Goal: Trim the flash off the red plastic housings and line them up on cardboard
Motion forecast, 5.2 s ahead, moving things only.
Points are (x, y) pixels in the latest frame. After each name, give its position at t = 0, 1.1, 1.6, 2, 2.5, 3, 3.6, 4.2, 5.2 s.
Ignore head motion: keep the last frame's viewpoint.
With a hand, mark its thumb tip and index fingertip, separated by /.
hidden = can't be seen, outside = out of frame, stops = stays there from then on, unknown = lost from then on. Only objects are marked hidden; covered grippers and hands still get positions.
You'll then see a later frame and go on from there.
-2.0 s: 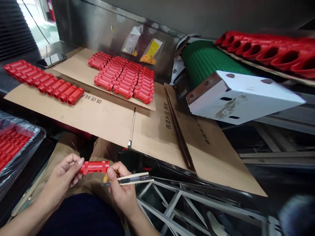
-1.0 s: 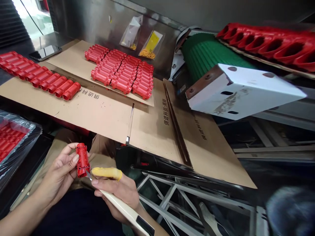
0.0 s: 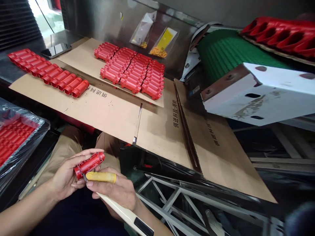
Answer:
cream utility knife: (123, 212) (83, 213) (123, 202) (123, 202) (131, 203) (132, 177) (125, 195) (119, 200) (127, 201)
red plastic housing: (90, 165) (90, 161) (84, 157) (85, 158) (85, 158) (88, 161) (90, 162) (88, 161) (92, 165)
left hand: (92, 154)/(100, 151) (93, 151)/(98, 147) (84, 157)/(77, 150) (83, 159)/(77, 151) (83, 159)/(76, 150) (87, 159)/(83, 150) (88, 162)/(84, 156) (91, 164)/(87, 159) (89, 163)/(85, 153)
right hand: (90, 194)/(85, 185) (86, 222)/(76, 215) (104, 179)/(99, 169) (106, 179)/(101, 169) (105, 179)/(101, 171) (109, 168)/(105, 165) (106, 171)/(101, 162) (101, 173)/(96, 164) (106, 174)/(102, 166)

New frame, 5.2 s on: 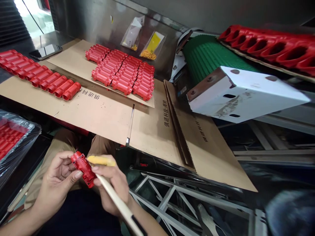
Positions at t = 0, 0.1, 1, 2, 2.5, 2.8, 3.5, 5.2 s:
cream utility knife: (119, 203) (141, 185) (120, 204) (111, 217) (119, 205) (123, 203) (125, 201) (116, 204)
red plastic housing: (84, 169) (84, 169) (72, 164) (76, 160) (74, 166) (74, 166) (75, 166) (75, 171)
left hand: (82, 167)/(77, 157) (80, 167)/(75, 151) (82, 165)/(79, 158) (81, 160)/(77, 158) (83, 169)/(73, 157) (83, 169)/(74, 158) (81, 167)/(75, 156) (82, 172)/(75, 164)
right hand: (98, 178)/(94, 170) (119, 174)/(113, 166) (96, 182)/(91, 173) (89, 199)/(85, 193) (98, 181)/(94, 170) (99, 180)/(94, 172) (99, 181)/(95, 174) (103, 177)/(98, 168)

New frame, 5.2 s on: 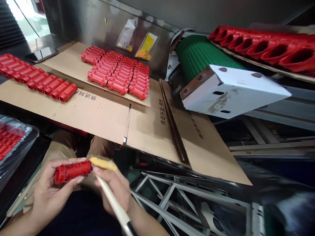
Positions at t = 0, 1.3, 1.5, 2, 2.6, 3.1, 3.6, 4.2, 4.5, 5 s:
cream utility knife: (113, 202) hidden hidden hidden (133, 178) (121, 179) (118, 192) (114, 206) (115, 208) (115, 205)
red plastic housing: (73, 172) (82, 91) (76, 95) stops
red plastic housing: (88, 59) (88, 59) (88, 59) (87, 60) (83, 168) (87, 168) (84, 168) (77, 161) stops
left hand: (81, 173)/(73, 164) (88, 83)/(79, 81) (92, 58)/(89, 55) (90, 62)/(87, 57) (79, 163)/(80, 155) (76, 159)/(74, 168) (80, 157)/(76, 159) (78, 154)/(76, 146) stops

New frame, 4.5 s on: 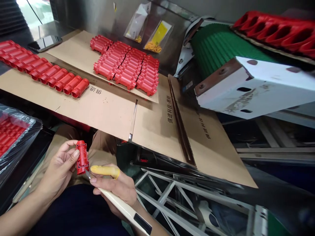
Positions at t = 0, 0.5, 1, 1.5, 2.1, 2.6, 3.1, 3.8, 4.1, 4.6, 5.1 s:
cream utility knife: (121, 205) (121, 202) (122, 202) (118, 196) (114, 198) (118, 196) (121, 163) (124, 201) (123, 200) (126, 195) (129, 191)
red plastic housing: (82, 157) (81, 157) (82, 159) (85, 161) (84, 161) (86, 164) (86, 169) (77, 163) (77, 164) (76, 163) (81, 160)
left hand: (81, 150)/(81, 143) (81, 149)/(80, 143) (81, 149)/(82, 144) (85, 158)/(80, 153) (88, 165)/(82, 161) (87, 165)/(81, 160) (78, 161)/(92, 155) (87, 162)/(84, 159) (86, 163)/(82, 158) (84, 162)/(78, 156) (80, 154)/(80, 143)
right hand: (95, 188)/(90, 181) (94, 184)/(89, 179) (93, 185)/(89, 179) (99, 171)/(96, 164) (95, 173)/(89, 168) (96, 174)/(92, 168) (96, 163)/(98, 170) (96, 180)/(91, 172) (97, 180)/(92, 174) (98, 180)/(96, 172) (100, 176)/(96, 172)

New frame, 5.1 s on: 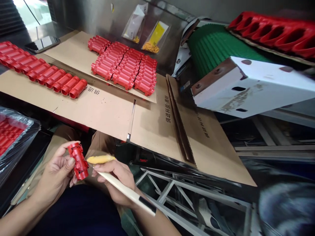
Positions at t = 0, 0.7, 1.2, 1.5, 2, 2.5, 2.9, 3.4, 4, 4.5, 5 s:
cream utility knife: (126, 191) (120, 174) (121, 200) (123, 202) (125, 168) (116, 205) (116, 205) (113, 211) (117, 191) (116, 188) (118, 195)
red plastic housing: (79, 161) (78, 161) (77, 160) (79, 161) (78, 160) (80, 159) (81, 160) (82, 164) (84, 165) stops
left hand: (78, 154)/(78, 144) (76, 154)/(78, 141) (76, 154)/(78, 140) (79, 154)/(83, 143) (76, 155)/(79, 138) (76, 153)/(82, 140) (78, 154)/(83, 141) (82, 156)/(87, 147) (84, 164)/(81, 152) (85, 165)/(82, 155) (85, 165)/(81, 156)
right hand: (97, 177)/(94, 172) (97, 163)/(94, 158) (94, 181)/(88, 173) (95, 182)/(88, 177) (102, 157)/(100, 154) (88, 190)/(82, 181) (87, 191)/(82, 184) (97, 180)/(87, 174) (95, 172)/(90, 164) (94, 170)/(89, 162) (96, 171)/(91, 165)

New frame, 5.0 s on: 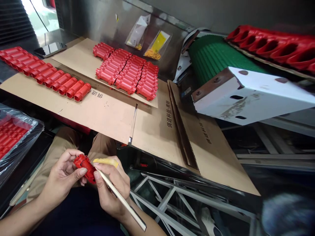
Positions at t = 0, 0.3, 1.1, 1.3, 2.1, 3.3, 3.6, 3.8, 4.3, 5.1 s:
cream utility knife: (120, 197) (129, 186) (130, 181) (138, 188) (138, 188) (138, 170) (138, 167) (142, 162) (135, 186) (128, 206)
red plastic housing: (86, 168) (88, 172) (86, 172) (87, 172) (86, 170) (92, 95) stops
red plastic housing: (100, 53) (100, 53) (100, 53) (100, 53) (100, 53) (113, 40) (90, 40) (102, 142) (95, 167) (85, 156)
left hand: (87, 166)/(83, 157) (88, 169)/(87, 157) (85, 165)/(84, 154) (86, 167)/(86, 153) (84, 157)/(88, 147) (108, 50)/(104, 50) (86, 58)/(85, 57) (90, 141)/(90, 134) (82, 156)/(80, 166) (86, 154)/(85, 148)
right hand: (98, 173)/(94, 166) (103, 171)/(99, 167) (101, 169)/(97, 170) (107, 167)/(101, 166) (103, 183)/(105, 190) unknown

